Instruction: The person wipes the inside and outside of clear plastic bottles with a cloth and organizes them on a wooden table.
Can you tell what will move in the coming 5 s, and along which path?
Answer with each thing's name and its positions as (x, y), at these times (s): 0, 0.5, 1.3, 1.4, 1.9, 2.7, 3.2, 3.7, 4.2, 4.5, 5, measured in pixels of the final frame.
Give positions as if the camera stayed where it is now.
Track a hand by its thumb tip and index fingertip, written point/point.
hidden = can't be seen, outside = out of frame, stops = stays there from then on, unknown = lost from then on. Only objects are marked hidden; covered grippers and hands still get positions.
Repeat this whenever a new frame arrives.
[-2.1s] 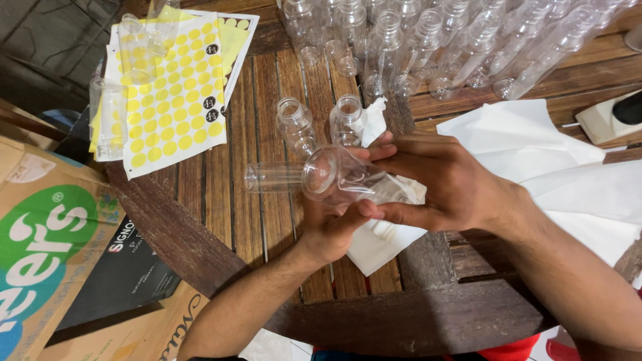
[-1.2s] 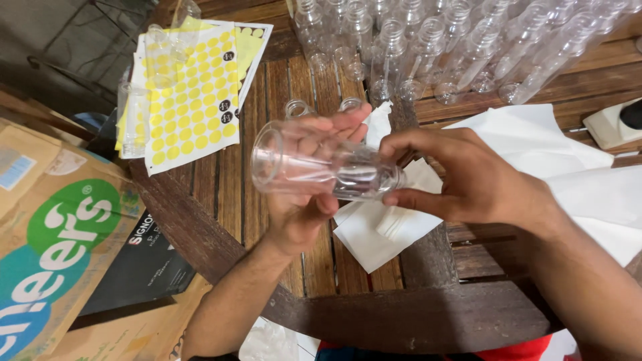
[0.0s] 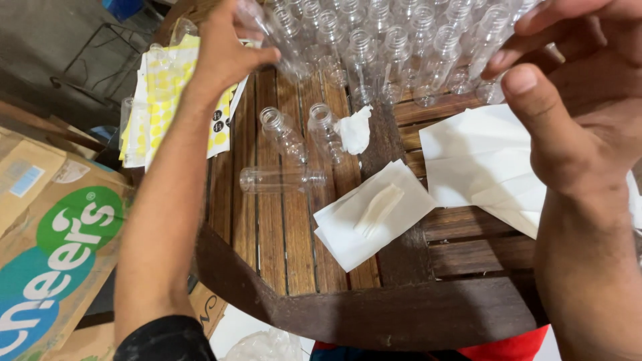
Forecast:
clear plastic bottle: (275, 42) (303, 63) (313, 73) stops
clear plastic bottle: (284, 135) (284, 135) (284, 135) (284, 135) (279, 133) (268, 140) (261, 126) (265, 118) (258, 132) (207, 116) (89, 209)
clear plastic bottle: (326, 134) (326, 134) (326, 134) (326, 134) (326, 134) (326, 134) (326, 134) (326, 134) (326, 134) (309, 124) (201, 160)
left hand: (281, 56)/(260, 17) (313, 76)/(294, 50) (252, 82)/(250, 60) (259, 117)/(262, 87) (295, 156)/(296, 129) (289, 156)/(290, 150) (280, 144)/(283, 135) (260, 129)/(263, 119) (242, 121)/(247, 120) (184, 123)/(207, 117) (79, 177)/(106, 160)
right hand: (512, 71)/(558, 22) (507, 85)/(546, 42) (430, 106)/(440, 87) (402, 128)/(408, 112) (383, 161)/(380, 152) (364, 200)/(373, 189) (364, 203)/(368, 195) (391, 210)/(369, 187) (359, 171)/(355, 135) (300, 146)/(305, 109) (206, 185)/(199, 147)

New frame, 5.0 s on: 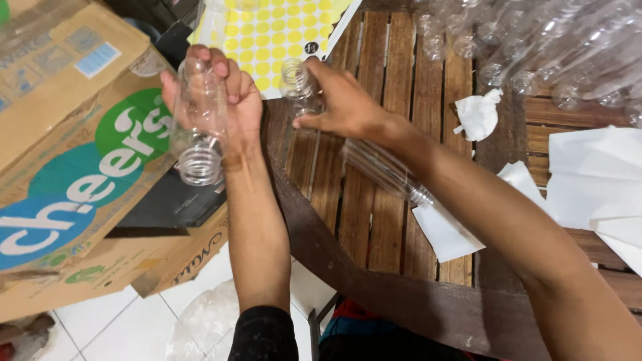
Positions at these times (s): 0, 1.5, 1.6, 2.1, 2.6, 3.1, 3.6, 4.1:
clear plastic bottle: (201, 118) (226, 120) (227, 119) (381, 216) (461, 157) (464, 158) (459, 142) (455, 139)
clear plastic bottle: (385, 171) (352, 54) (352, 54) (362, 133) stops
small folded off-white cloth: (482, 207) (482, 207) (482, 207) (482, 207) (530, 184) (526, 181) (533, 197) (507, 244)
folded white paper napkin: (466, 221) (466, 221) (466, 221) (466, 221) (510, 171) (511, 179) (529, 189) (506, 242)
left hand: (167, 70)/(206, 58) (184, 71)/(226, 63) (183, 71)/(225, 62) (365, 143)/(396, 125) (442, 112)/(445, 116) (440, 113)/(446, 117) (428, 102)/(433, 106) (427, 99)/(433, 105)
right hand: (297, 125)/(297, 75) (376, 99)/(328, 93) (377, 109)/(338, 101) (503, 216)/(473, 188) (538, 191)/(530, 171) (533, 178)/(528, 177) (548, 192)/(539, 183) (521, 232)/(513, 236)

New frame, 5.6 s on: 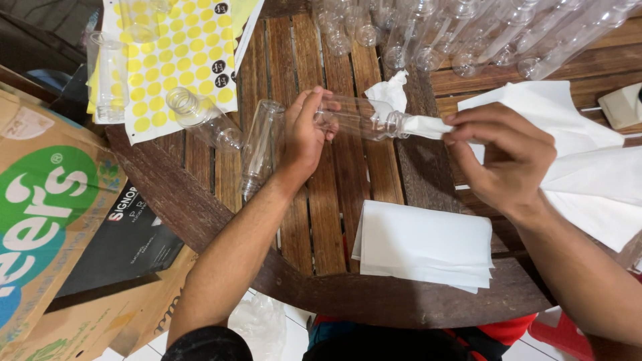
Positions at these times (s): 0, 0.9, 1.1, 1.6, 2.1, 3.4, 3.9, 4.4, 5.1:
clear plastic bottle: (359, 118) (368, 133) (366, 134) (366, 137) (363, 139) (362, 150) (361, 140) (348, 140) (360, 150)
small folded off-white cloth: (425, 126) (406, 142) (399, 146) (392, 143) (385, 154) (372, 162) (383, 152) (365, 156) (368, 169)
left hand: (318, 92)/(332, 97) (331, 98)/(337, 108) (330, 99)/(337, 111) (327, 98)/(335, 112) (329, 98)/(336, 112) (336, 109)/(340, 123) (318, 98)/(333, 110) (310, 98)/(323, 110) (324, 105)/(332, 118)
right hand: (447, 133)/(451, 135) (432, 153)/(428, 165) (426, 166)/(416, 176) (427, 166)/(417, 176) (394, 201)/(380, 192) (409, 207)/(375, 182) (428, 183)/(424, 189) (390, 200)/(386, 183) (374, 228)/(360, 192)

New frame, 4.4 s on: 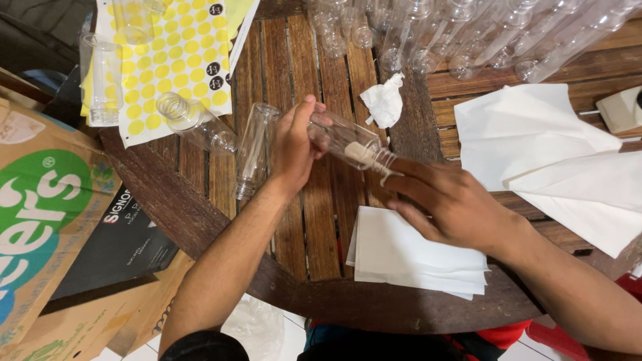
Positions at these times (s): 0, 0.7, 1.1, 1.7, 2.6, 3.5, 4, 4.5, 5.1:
clear plastic bottle: (348, 140) (360, 151) (364, 157) (364, 151) (366, 150) (368, 148) (367, 143) (369, 135) (376, 142)
small folded off-white cloth: (365, 157) (368, 171) (366, 176) (370, 170) (374, 169) (375, 166) (377, 165) (390, 153) (383, 158)
left hand: (309, 98)/(323, 110) (324, 105)/(333, 118) (330, 109)/(339, 120) (331, 107)/(337, 116) (333, 108)/(337, 114) (337, 111)/(341, 114) (342, 116)/(342, 110) (344, 117)/(341, 105) (344, 115)/(349, 111)
right hand: (390, 202)/(386, 184) (374, 230)/(360, 193) (377, 241)/(371, 222) (377, 220)/(374, 207) (376, 215)/(375, 204) (382, 214)/(376, 203) (405, 222)/(386, 205) (407, 179)/(403, 170) (408, 177)/(388, 188)

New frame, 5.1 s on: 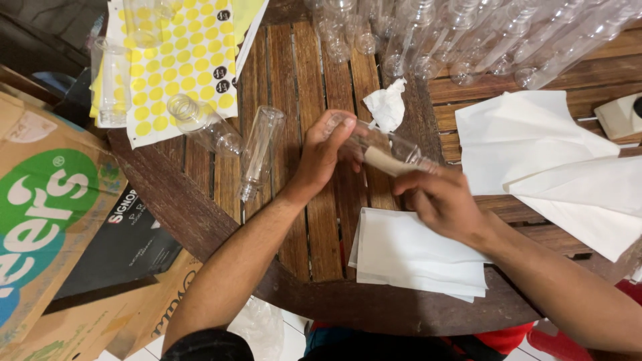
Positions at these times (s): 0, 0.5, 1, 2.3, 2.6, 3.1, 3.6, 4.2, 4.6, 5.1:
clear plastic bottle: (379, 147) (370, 145) (393, 128) (344, 93) (334, 116) (353, 109) (362, 101) (346, 111) (358, 102) (370, 98)
small folded off-white cloth: (386, 162) (381, 164) (392, 148) (348, 117) (337, 129) (348, 124) (355, 124) (345, 131) (355, 125) (360, 118)
left hand: (349, 120)/(353, 117) (347, 118)/(344, 110) (393, 123)/(400, 112) (339, 126)/(350, 100) (344, 130)/(346, 100) (358, 132)/(365, 103) (378, 145)/(366, 103) (375, 152)/(363, 114) (377, 152)/(366, 120) (372, 144)/(375, 118)
right hand: (410, 182)/(391, 191) (402, 223)/(388, 209) (389, 206)/(390, 188) (344, 178)/(343, 173) (345, 184)/(346, 185) (336, 182)/(339, 183) (342, 182)/(357, 187) (344, 188)/(349, 187) (338, 182)/(350, 187) (341, 178)/(353, 180)

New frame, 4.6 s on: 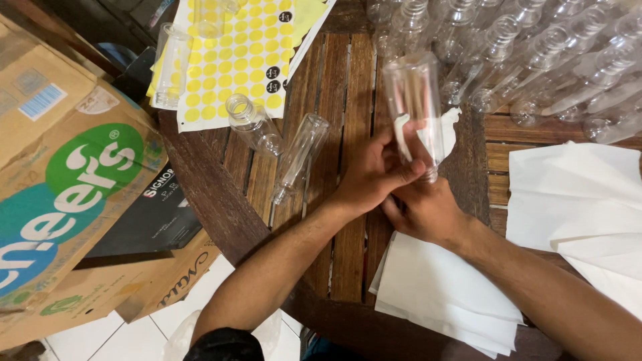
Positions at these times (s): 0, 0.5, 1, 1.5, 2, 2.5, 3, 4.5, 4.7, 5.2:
clear plastic bottle: (414, 113) (428, 112) (442, 114) (440, 114) (419, 107) (414, 115) (402, 120) (377, 107) (397, 128) (395, 143)
small folded off-white cloth: (404, 135) (411, 130) (427, 134) (433, 131) (412, 127) (403, 135) (394, 140) (410, 164) (403, 166) (399, 173)
left hand: (426, 168)/(418, 133) (424, 158)/(430, 133) (431, 155)/(435, 146) (432, 166)/(432, 133) (427, 159)/(423, 120) (429, 165)/(424, 116) (433, 172)/(427, 133) (369, 114)/(392, 105) (374, 122)/(404, 127) (379, 139)/(403, 151)
right hand: (376, 190)/(387, 197) (379, 187)/(391, 191) (381, 189)/(396, 198) (380, 187)/(395, 196) (380, 186)/(395, 194) (381, 184)/(394, 191) (380, 192)/(380, 190) (413, 180)/(415, 160) (411, 161)/(408, 154) (412, 167)/(410, 161)

